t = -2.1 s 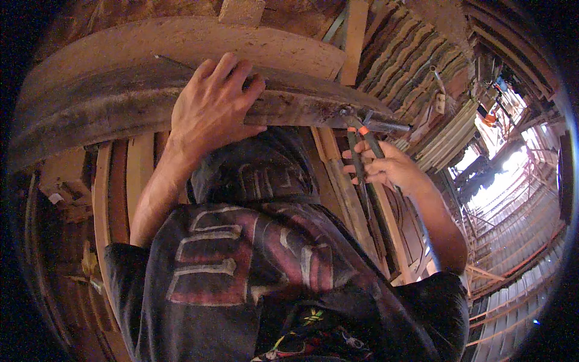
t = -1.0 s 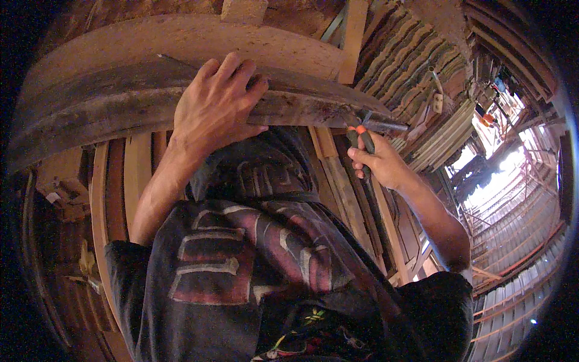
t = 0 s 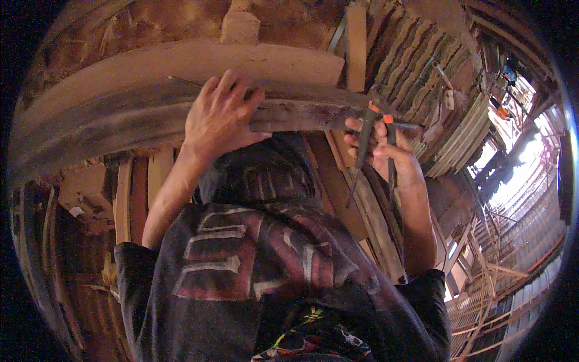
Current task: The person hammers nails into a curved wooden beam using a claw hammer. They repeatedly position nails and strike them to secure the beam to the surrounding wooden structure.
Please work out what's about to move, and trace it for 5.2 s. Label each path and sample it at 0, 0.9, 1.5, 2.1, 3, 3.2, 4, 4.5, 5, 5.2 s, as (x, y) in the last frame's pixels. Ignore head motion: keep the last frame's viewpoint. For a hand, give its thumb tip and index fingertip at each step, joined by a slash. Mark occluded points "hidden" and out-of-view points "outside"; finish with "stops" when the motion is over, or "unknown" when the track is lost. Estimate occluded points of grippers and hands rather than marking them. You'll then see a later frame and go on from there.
black pincers with orange bands: (378, 136) (285, 65) (298, 72) (298, 72) (298, 72) (298, 72) (298, 72) (258, 56) (281, 8) (276, 48)
hammer with wooden handle: (404, 127) (404, 127) (384, 121) (358, 132) (361, 143) (365, 145) (387, 141) (417, 114) (314, 57) (280, 50)
thin metal nail punch: (188, 81) (182, 82) (200, 57) (184, 58) (162, 61) (169, 59) hidden hidden hidden hidden
left hand: (262, 133)/(259, 91) (236, 71)/(232, 49) (208, 55)/(203, 41) (179, 54)/(173, 43) (178, 51)/(165, 44) (185, 53)/(169, 47) (332, 92)/(328, 85) (293, 52)/(295, 44) (299, 35)/outside (315, 73)/(299, 55)
right hand: (379, 150)/(370, 104) (316, 67)/(306, 49) (387, 122)/(391, 114) (344, 123)/(343, 101) (355, 150)/(358, 133) (360, 156)/(362, 141) (384, 139)/(383, 130) (401, 124)/(398, 115) (326, 71)/(323, 48) (299, 63)/(289, 48)

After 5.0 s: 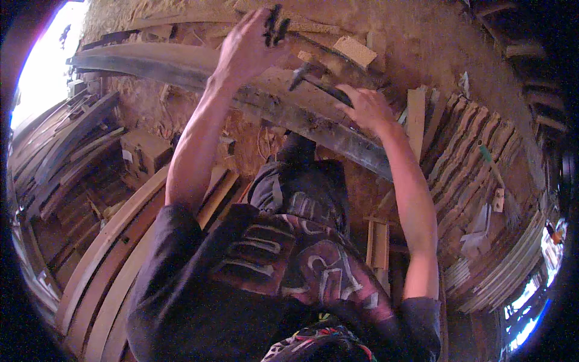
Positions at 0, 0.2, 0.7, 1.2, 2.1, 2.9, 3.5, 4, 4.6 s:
black pincers with orange bands: (275, 25) (244, 35) (354, 138) (390, 196) (379, 165) (379, 173) (410, 155) (366, 79) (210, 63)
hammer with wooden handle: (327, 90) (308, 85) (320, 100) (320, 100) (320, 100) (320, 100) (320, 100) (320, 100) (331, 103)
thin metal nail punch: hidden hidden (303, 141) (304, 173) (213, 103) (216, 102) (215, 102) (223, 102) (225, 113)
left hand: (284, 43)/(273, 16) (261, 48)/(237, 27) (359, 180)/(384, 178) (336, 214)/(355, 204) (265, 84)/(257, 79) (268, 83)/(260, 78) (266, 83)/(260, 80) (274, 84)/(269, 83) (278, 109)/(273, 101)
right hand: (338, 106)/(341, 87) (323, 101)/(317, 86) (377, 143)/(343, 146) (388, 211)/(387, 199) (401, 188)/(390, 173) (387, 197)/(392, 191) (405, 197)/(409, 181) (377, 108)/(375, 100) (238, 82)/(228, 69)

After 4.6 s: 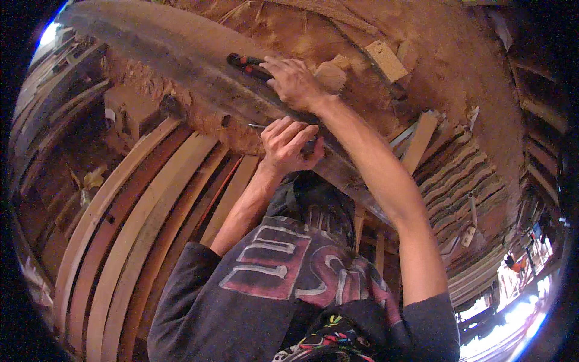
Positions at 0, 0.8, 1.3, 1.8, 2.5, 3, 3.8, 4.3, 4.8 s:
black pincers with orange bands: (258, 69) (281, 91) stops
hammer with wooden handle: (356, 129) (365, 132) (426, 208) (391, 220) (384, 223) (380, 223) (418, 240) (420, 234) (418, 245)
thin metal nail punch: (261, 127) (253, 127) (332, 157) (389, 182) (420, 177) (421, 175) (410, 172) (406, 174) (402, 179)
left hand: (317, 136)/(316, 130) (290, 115)/(295, 102) (324, 150)/(324, 135) (398, 171)/(397, 163) (417, 182)/(421, 176) (414, 179)/(421, 173) (399, 177)/(407, 172) (395, 175)/(405, 173) (392, 180)/(401, 177)
right hand: (269, 82)/(261, 64) (380, 151)/(386, 134) (412, 224)/(418, 219) (380, 231)/(380, 229) (374, 234)/(377, 229) (371, 234)/(377, 231) (405, 255)/(410, 243) (401, 250)/(411, 241) (396, 254)/(410, 250)

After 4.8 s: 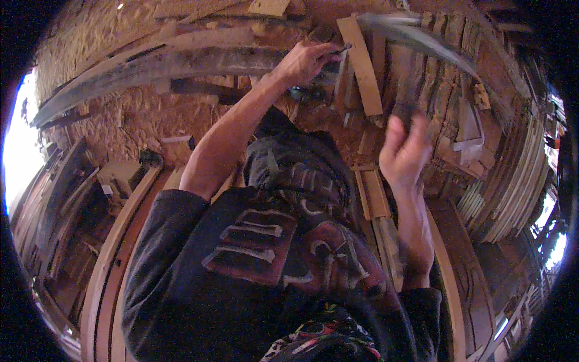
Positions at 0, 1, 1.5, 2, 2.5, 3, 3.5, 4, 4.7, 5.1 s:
hammer with wooden handle: (409, 86) (405, 107) (404, 120) (395, 59) (410, 53) (419, 65) (414, 68) (411, 103) (393, 124) (391, 125)
thin metal nail punch: (338, 51) (331, 52) (346, 25) (348, 34) (351, 35) (356, 35) (360, 38) (358, 41) (338, 29) (335, 28)
left hand: (330, 59)/(337, 49) (325, 58)/(331, 52) (338, 38)/(339, 31) (342, 42)/(344, 36) (341, 46)/(345, 41) (345, 46)/(346, 38) (348, 46)/(350, 40) (347, 52)/(341, 44) (338, 42)/(334, 30) (336, 41)/(339, 36)
right hand: (388, 117)/(404, 100) (393, 132)/(396, 122) (392, 139)/(390, 132) (406, 86)/(411, 79) (412, 80)/(417, 76) (417, 82)/(418, 80) (410, 79)/(404, 79) (412, 105)/(399, 107) (391, 130)/(380, 131) (387, 133)/(378, 132)

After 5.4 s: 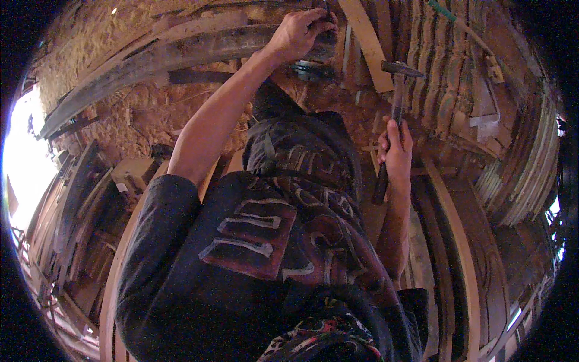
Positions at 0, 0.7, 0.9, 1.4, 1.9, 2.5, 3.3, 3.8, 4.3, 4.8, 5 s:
hammer with wooden handle: (397, 110) (387, 60) (419, 66) (414, 67) (408, 41) (396, 55) (416, 81) (414, 124) (419, 114) (477, 106) (416, 71)
thin metal nail punch: (327, 14) (331, 26) (319, 11) (328, 18) (343, 27) (341, 31) (339, 21) (348, 7) (361, 16) (358, 27) (354, 26)
left hand: (329, 25)/(332, 20) (326, 36)/(330, 28) (324, 27)/(324, 22) (327, 30)/(327, 25) (333, 38)/(337, 30) (333, 41)/(337, 33) (333, 32)/(334, 25) (346, 13)/(348, 8) (354, 27)/(355, 18) (354, 37)/(357, 26) (349, 37)/(352, 27)
right hand: (391, 120)/(383, 119) (387, 91)/(402, 81) (406, 92)/(408, 81) (404, 94)/(404, 85) (411, 77)/(420, 67) (408, 89)/(422, 73) (402, 104)/(400, 101) (404, 133)/(399, 130) (409, 130)/(405, 122) (431, 109)/(427, 97) (412, 97)/(416, 91)

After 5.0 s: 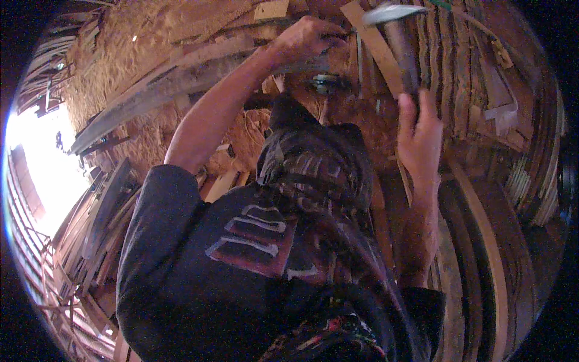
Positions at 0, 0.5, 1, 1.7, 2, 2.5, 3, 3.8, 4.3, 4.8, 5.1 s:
hammer with wooden handle: (405, 68) (411, 69) (433, 76) (439, 120) (423, 100) (406, 108) (396, 107) (396, 107) (394, 106) stops
thin metal nail punch: (344, 34) (355, 34) (355, 36) (318, 8) (302, 26) (290, 39) (267, 53) (289, 46) (285, 50) (293, 41) (295, 42)
left hand: (340, 46)/(342, 36) (349, 44)/(352, 34) (347, 45)/(352, 37) (329, 16)/(324, 6) (312, 35)/(309, 32) (294, 48)/(295, 41) (283, 54)/(278, 47) (294, 51)/(293, 45) (297, 56)/(294, 47) (296, 54)/(295, 44) (299, 56)/(299, 45)
right hand: (403, 94)/(410, 88) (397, 89)/(407, 82) (418, 94)/(416, 95) (429, 128)/(418, 126) (411, 116)/(403, 116) (394, 123)/(391, 122) (382, 125)/(384, 124) stops

